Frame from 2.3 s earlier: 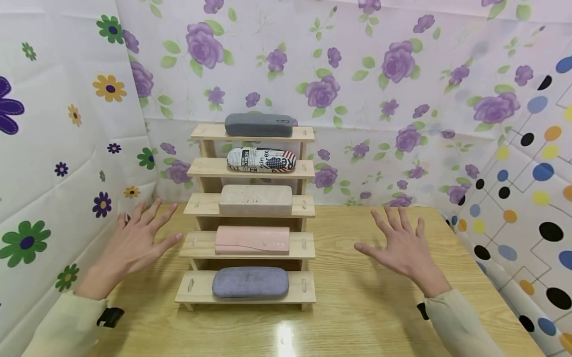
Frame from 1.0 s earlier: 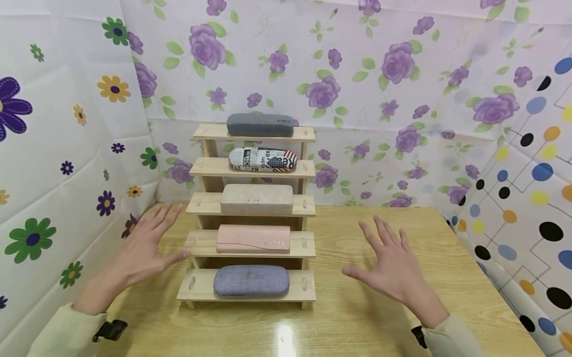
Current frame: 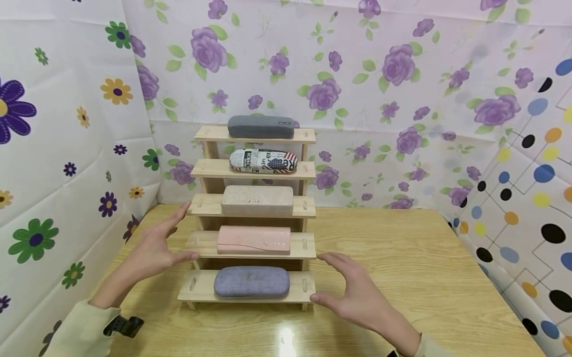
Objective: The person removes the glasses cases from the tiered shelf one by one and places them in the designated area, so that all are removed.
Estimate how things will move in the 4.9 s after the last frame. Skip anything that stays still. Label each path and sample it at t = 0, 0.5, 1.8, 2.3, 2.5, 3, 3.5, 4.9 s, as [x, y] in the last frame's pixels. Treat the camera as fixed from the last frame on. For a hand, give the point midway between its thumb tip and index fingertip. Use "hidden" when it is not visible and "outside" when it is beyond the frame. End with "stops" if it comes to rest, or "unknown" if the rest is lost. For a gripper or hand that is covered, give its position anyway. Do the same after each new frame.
right hand: [309, 272] [288, 282] [275, 281] stops

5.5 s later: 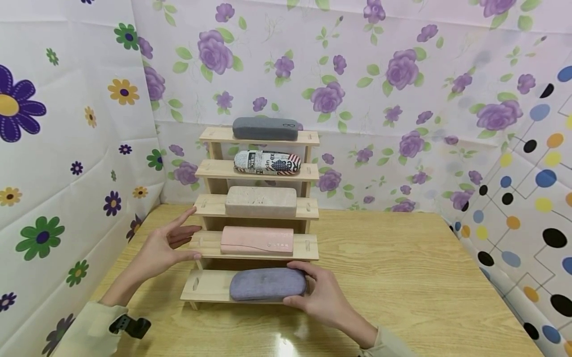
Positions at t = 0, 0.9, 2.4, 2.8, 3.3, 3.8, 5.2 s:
purple oval glasses case: [268, 285] [289, 284] [364, 265] [369, 255] [367, 244] [363, 235] [357, 227]
right hand: [281, 280] [302, 278] [378, 261] [382, 250] [378, 240] [370, 231] [364, 225]

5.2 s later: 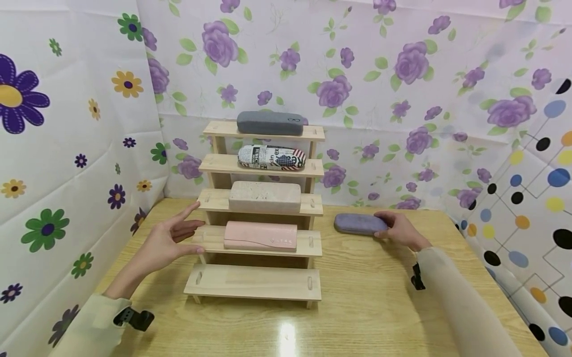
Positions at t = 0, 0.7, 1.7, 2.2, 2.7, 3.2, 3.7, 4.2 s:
right hand: [368, 223] [370, 222] [370, 218] [374, 218] [365, 230] [355, 245] [346, 251] [335, 250]

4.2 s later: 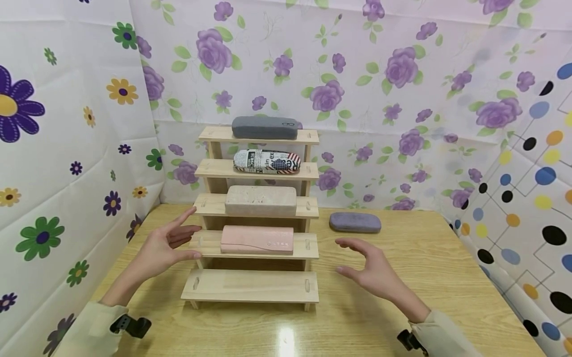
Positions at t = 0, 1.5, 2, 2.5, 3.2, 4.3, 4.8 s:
right hand: [331, 251] [288, 241] [279, 240] stops

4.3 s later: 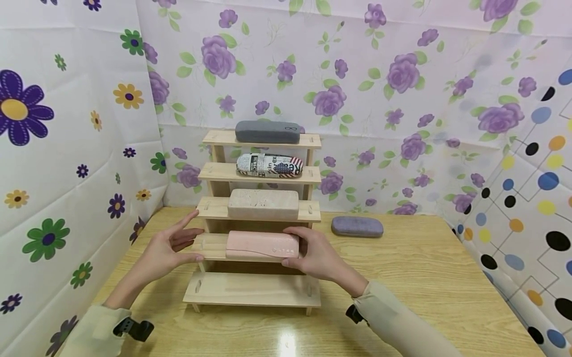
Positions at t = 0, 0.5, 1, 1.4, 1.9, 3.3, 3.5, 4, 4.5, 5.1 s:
pink rectangular glasses case: [263, 245] [263, 246] [263, 246] [265, 247] [267, 247] [283, 253] [288, 255] [305, 258] [323, 259] [347, 254]
right hand: [279, 245] [279, 245] [280, 246] [281, 246] [284, 247] [301, 250] [306, 251] [321, 255] [340, 254] [363, 252]

